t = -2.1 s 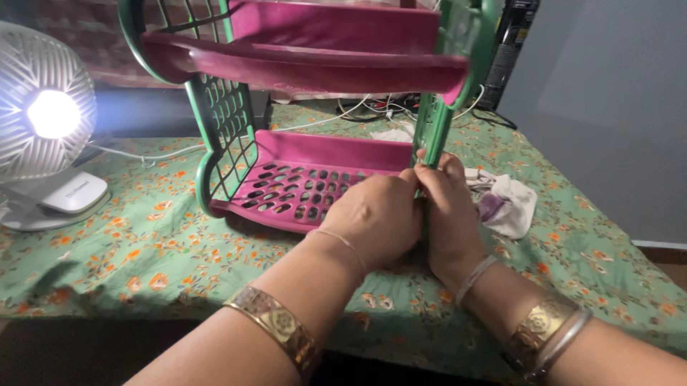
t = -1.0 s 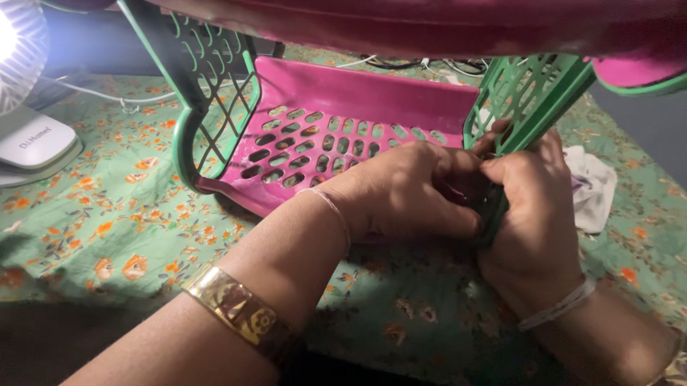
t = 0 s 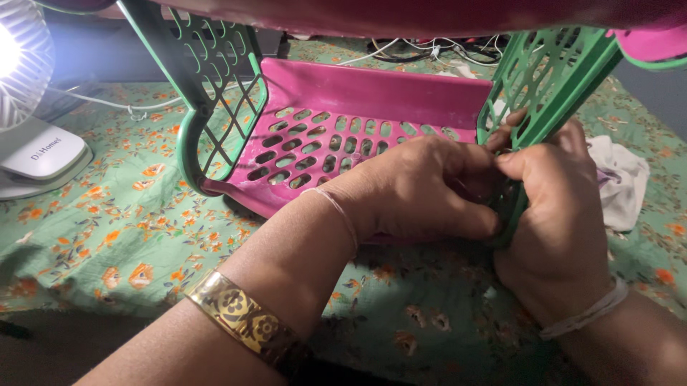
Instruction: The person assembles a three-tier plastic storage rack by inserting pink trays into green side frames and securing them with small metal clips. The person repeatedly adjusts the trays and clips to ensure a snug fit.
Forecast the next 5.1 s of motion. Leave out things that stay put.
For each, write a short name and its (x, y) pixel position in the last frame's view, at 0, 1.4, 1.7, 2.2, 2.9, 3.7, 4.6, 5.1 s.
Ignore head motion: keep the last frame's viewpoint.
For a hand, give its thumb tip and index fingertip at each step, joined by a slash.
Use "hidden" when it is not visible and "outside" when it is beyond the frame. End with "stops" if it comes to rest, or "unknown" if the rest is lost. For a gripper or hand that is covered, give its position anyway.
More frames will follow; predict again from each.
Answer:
pink and green three-tier plastic rack: (370, 38) outside outside outside outside outside outside outside
left hand: (494, 229)/(511, 196) (483, 243)/(466, 245) (471, 254)/(478, 246) (475, 245)/(500, 228) (473, 240)/(490, 238) (420, 110)/(451, 72) (466, 97)/(442, 109) (359, 169)/(367, 152)
right hand: (516, 161)/(509, 130) (548, 127)/(505, 114) (570, 129)/(498, 139) (517, 197)/(495, 160) (520, 185)/(511, 143) (506, 141)/(496, 119) (506, 86)/(483, 93) (533, 148)/(517, 169)

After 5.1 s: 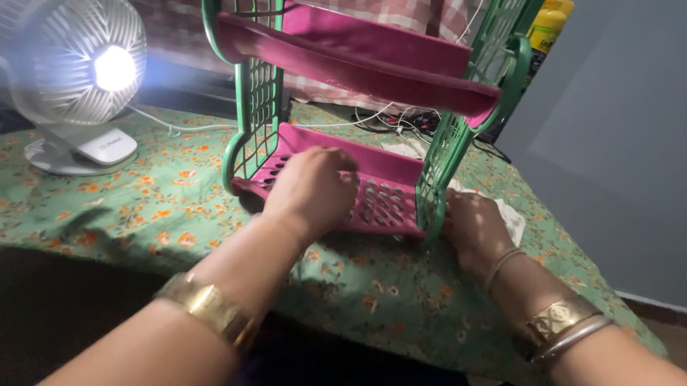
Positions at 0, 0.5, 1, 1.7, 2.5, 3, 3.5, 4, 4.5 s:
pink and green three-tier plastic rack: (360, 77) (350, 66) (363, 55) (351, 80) (356, 73) (355, 74) (356, 72) (361, 70) (353, 70)
left hand: (347, 180)/(351, 173) (334, 184)/(297, 197) (389, 154)/(374, 155) (420, 186)/(426, 158) (414, 152)/(421, 79) (421, 147)/(437, 99) (415, 153)/(432, 98) (275, 77)/(249, 71) (291, 66)/(206, 76)
right hand: (448, 189)/(439, 201) (435, 178)/(429, 191) (425, 167)/(414, 174) (434, 168)/(424, 175) (421, 154)/(432, 155) (413, 155)/(437, 147) (411, 159)/(442, 149) (420, 173)/(445, 152) (416, 190)/(459, 162)

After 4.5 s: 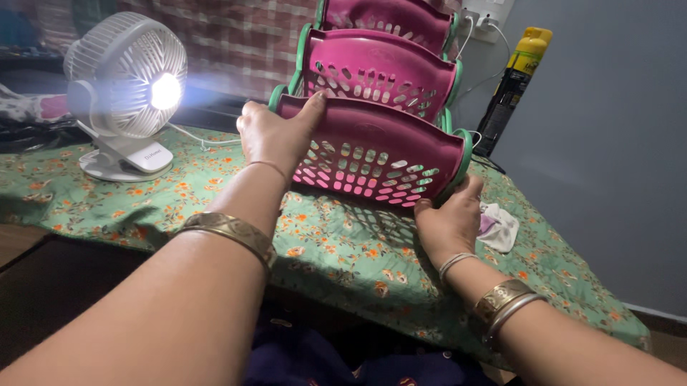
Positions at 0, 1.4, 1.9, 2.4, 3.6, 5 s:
pink and green three-tier plastic rack: (374, 103) (380, 108) (379, 109) (382, 108) (394, 72) (388, 104)
left hand: (325, 101)/(254, 108) (437, 176)/(450, 125) (435, 174)/(449, 129) (442, 178)/(451, 132) (429, 166)/(416, 126) (450, 162)/(408, 132)
right hand: (425, 200)/(461, 177) (433, 182)/(457, 178) (428, 182)/(450, 179) (441, 183)/(452, 182) (455, 164)/(459, 143) (444, 220)/(462, 188)

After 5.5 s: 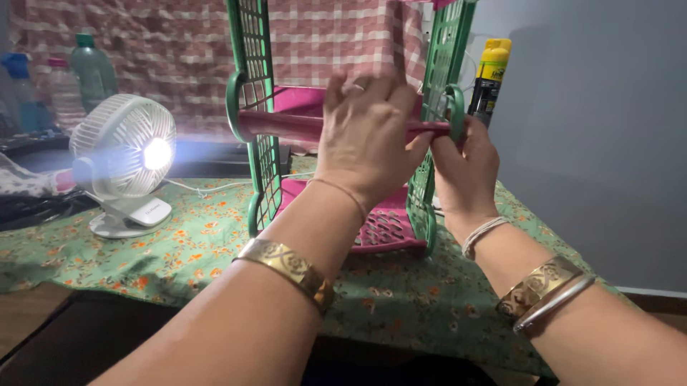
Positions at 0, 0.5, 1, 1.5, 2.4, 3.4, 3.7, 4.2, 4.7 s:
pink and green three-tier plastic rack: (341, 123) (332, 118) (329, 122) (328, 124) (330, 118) (341, 124) stops
left hand: (432, 130)/(415, 100) (426, 122)/(402, 121) (416, 129)/(422, 120) (441, 149)/(422, 126) (433, 152)/(419, 126) (401, 107)/(386, 106) (405, 112)/(390, 108) (455, 131)/(435, 126) (429, 135)/(431, 122)
right hand: (439, 133)/(438, 120) (432, 123)/(424, 120) (428, 115)/(418, 114) (420, 134)/(412, 122) (408, 128)/(408, 120) (424, 150)/(443, 104) (430, 147)/(439, 109) (433, 135)/(438, 123) (440, 132)/(441, 116)

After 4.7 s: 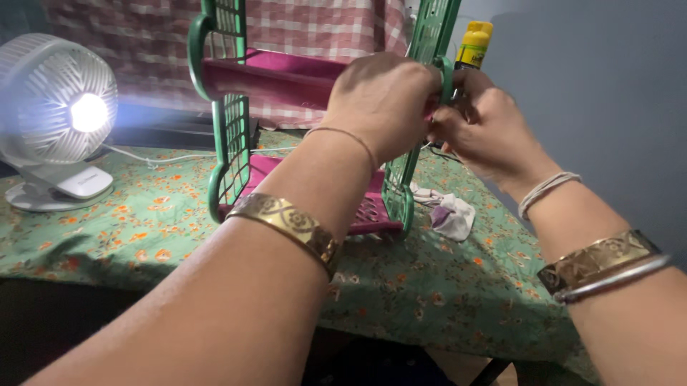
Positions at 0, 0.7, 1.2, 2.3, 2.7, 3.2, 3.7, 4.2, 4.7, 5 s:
pink and green three-tier plastic rack: (322, 91) (321, 92) (322, 95) (329, 97) (324, 105) (334, 106) (327, 109) (325, 108) stops
left hand: (425, 113)/(428, 100) (422, 107)/(429, 94) (450, 90)/(458, 77) (413, 161)/(401, 98) (370, 70)/(375, 76) (379, 70)/(397, 85) (369, 70)/(399, 96) (385, 73)/(414, 106) (405, 79)/(415, 94) (409, 73)/(422, 96)
right hand: (437, 112)/(437, 95) (431, 105)/(449, 107) (441, 80)/(441, 68) (450, 110)/(464, 88) (432, 132)/(419, 113) (428, 124)/(456, 101) (427, 130)/(448, 108) (427, 132)/(441, 114) (427, 128)/(440, 117) (424, 131)/(433, 121)

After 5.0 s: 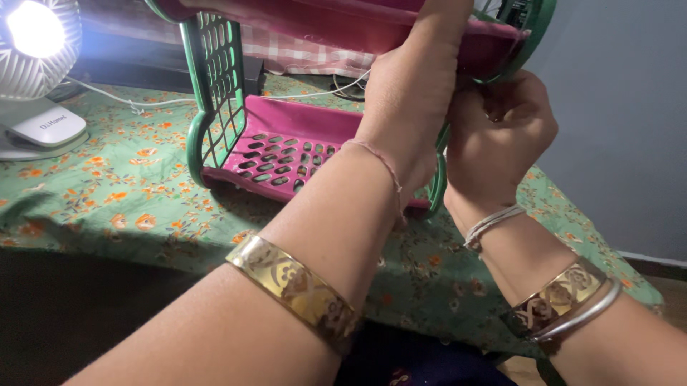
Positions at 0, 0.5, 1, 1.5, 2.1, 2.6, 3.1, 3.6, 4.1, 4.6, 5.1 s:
pink and green three-tier plastic rack: (327, 41) (338, 37) (341, 32) (331, 26) (326, 25) (329, 25) (333, 28) (327, 26) (331, 28) (337, 30) (395, 28)
left hand: outside/(470, 35) outside/(459, 41) (498, 23)/(493, 52) (482, 8)/(439, 60) (476, 10)/(460, 62) (469, 26)/(461, 43) (481, 31)/(482, 54) (473, 26)/(460, 51) (455, 32)/(457, 55) (452, 21)/(457, 48) (495, 25)/(511, 61)
right hand: (464, 87)/(479, 73) (465, 88)/(482, 65) (470, 95)/(473, 66) (466, 95)/(473, 86) (460, 96)/(470, 80) (466, 99)/(467, 85) (470, 104)/(470, 89) (473, 96)/(474, 95) (472, 101)/(476, 85) (468, 88)/(487, 70) (502, 99)/(526, 81)

